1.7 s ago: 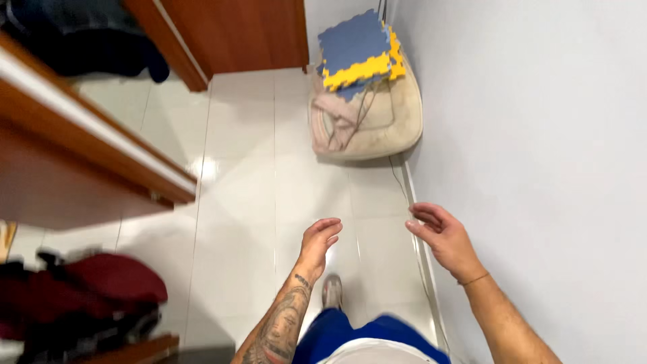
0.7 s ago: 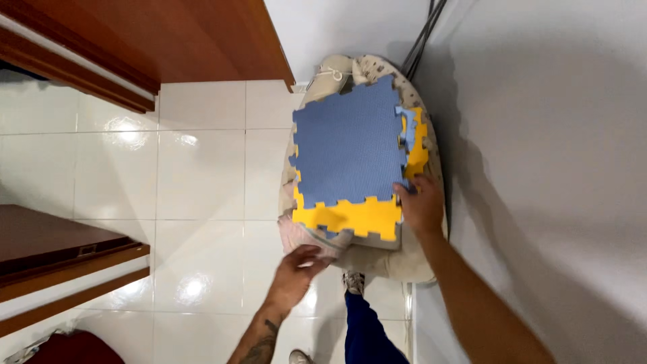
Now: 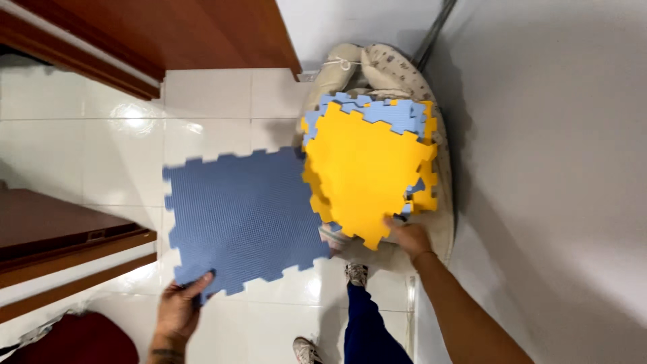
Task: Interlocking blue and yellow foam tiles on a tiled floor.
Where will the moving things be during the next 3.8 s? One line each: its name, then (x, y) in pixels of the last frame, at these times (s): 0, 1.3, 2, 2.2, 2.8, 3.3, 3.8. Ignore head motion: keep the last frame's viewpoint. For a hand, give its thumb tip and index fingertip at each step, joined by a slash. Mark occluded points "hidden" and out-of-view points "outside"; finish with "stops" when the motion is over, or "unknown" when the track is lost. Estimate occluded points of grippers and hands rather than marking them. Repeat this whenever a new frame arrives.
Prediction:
dark blue foam tile: (243, 220) (224, 360) (267, 283) (265, 284) stops
yellow foam tile: (364, 172) outside (333, 284) (330, 281) (323, 292) (325, 288) (327, 285)
left hand: (211, 278)/(208, 267) outside (278, 316)/(270, 307) (284, 320)/(271, 306) (279, 320)/(272, 306) (289, 322)/(284, 298) (292, 311)/(289, 291)
right hand: (382, 221)/(384, 226) outside (350, 307)/(367, 297) (343, 299)/(361, 296) (341, 310)/(343, 304) (339, 308)/(347, 303) (343, 307)/(352, 297)

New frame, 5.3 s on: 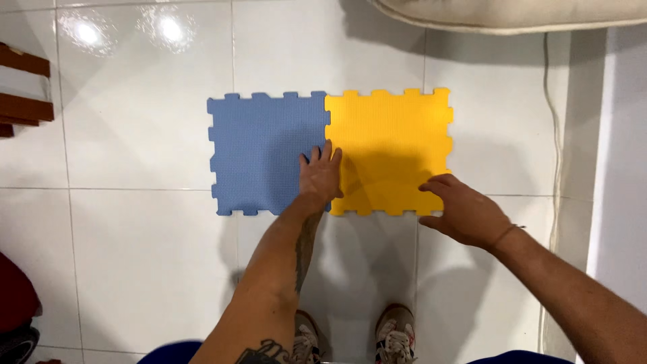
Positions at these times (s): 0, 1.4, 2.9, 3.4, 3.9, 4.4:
light blue foam tile: hidden hidden hidden hidden outside (420, 294)
yellow foam tile: hidden hidden hidden hidden outside (246, 293)

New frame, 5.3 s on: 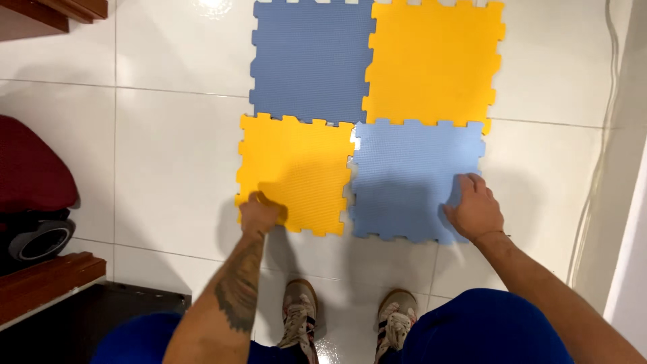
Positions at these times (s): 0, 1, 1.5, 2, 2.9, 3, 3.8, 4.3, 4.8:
left hand: (281, 207)/(253, 191) (306, 232)/(303, 197) (311, 237)/(305, 203) (315, 237)/(307, 209) (253, 200)/(233, 193) (254, 200)/(235, 194) (284, 199)/(268, 180) (285, 190)/(266, 167) (316, 165)/(313, 134)
right hand: (444, 208)/(466, 175) (394, 172)/(386, 143) (402, 167)/(395, 144) (422, 190)/(421, 158) (331, 207)/(336, 202) (333, 205)/(341, 199) (344, 202)/(364, 180) (344, 204)/(353, 176) (340, 207)/(343, 177)

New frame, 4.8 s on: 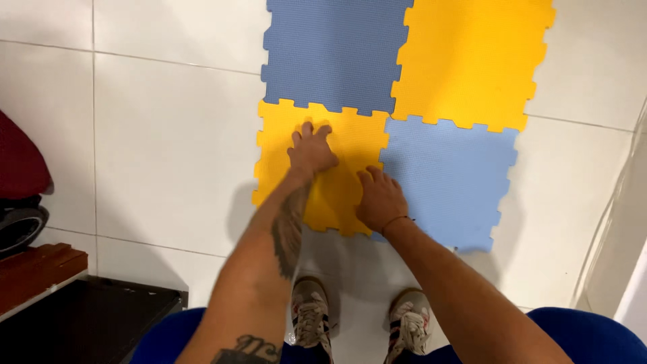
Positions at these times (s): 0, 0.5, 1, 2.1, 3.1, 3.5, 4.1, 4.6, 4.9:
left hand: (330, 159)/(327, 124) (351, 163)/(357, 137) (360, 227)/(360, 200) (308, 203)/(278, 208) unknown
right hand: (358, 208)/(361, 174) (370, 181)/(371, 156) (376, 198)/(373, 182) (418, 224)/(438, 221) unknown

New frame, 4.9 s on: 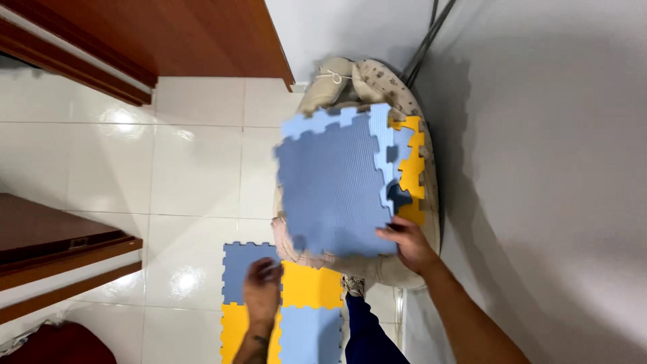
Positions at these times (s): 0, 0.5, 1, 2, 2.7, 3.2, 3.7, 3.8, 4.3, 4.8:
dark blue foam tile: (336, 188) (317, 308) outside outside outside outside outside outside outside outside
light blue foam tile: (339, 119) (277, 251) outside outside outside outside outside outside outside outside
left hand: (281, 267)/(275, 261) outside/(247, 362) outside outside outside outside outside outside outside outside
right hand: (380, 228)/(375, 219) outside/(393, 324) outside outside outside outside outside outside outside outside

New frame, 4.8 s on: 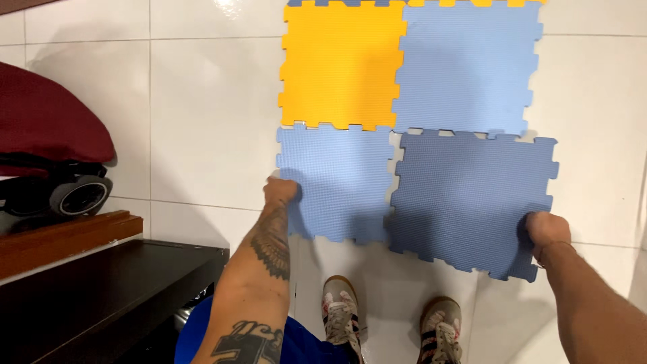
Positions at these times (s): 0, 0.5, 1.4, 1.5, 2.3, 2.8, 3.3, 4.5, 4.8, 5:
dark blue foam tile: (469, 202) (465, 199) (453, 193) (453, 193) (453, 193) (448, 192) (444, 193) stops
left hand: (287, 183)/(266, 185) (302, 187)/(271, 185) (302, 186)/(272, 185) (302, 187)/(272, 186) (353, 178)/(351, 138) (383, 191)/(380, 155) (393, 202)/(384, 174) (386, 190)/(389, 166) (389, 182)/(393, 164) (391, 173)/(403, 141)
right hand: (531, 217)/(528, 223) (519, 218)/(523, 224) (372, 207)/(378, 176) (368, 202)/(373, 174) (375, 204)/(374, 173) (404, 214)/(412, 190) (489, 194)/(518, 195) (472, 205)/(493, 182) stops

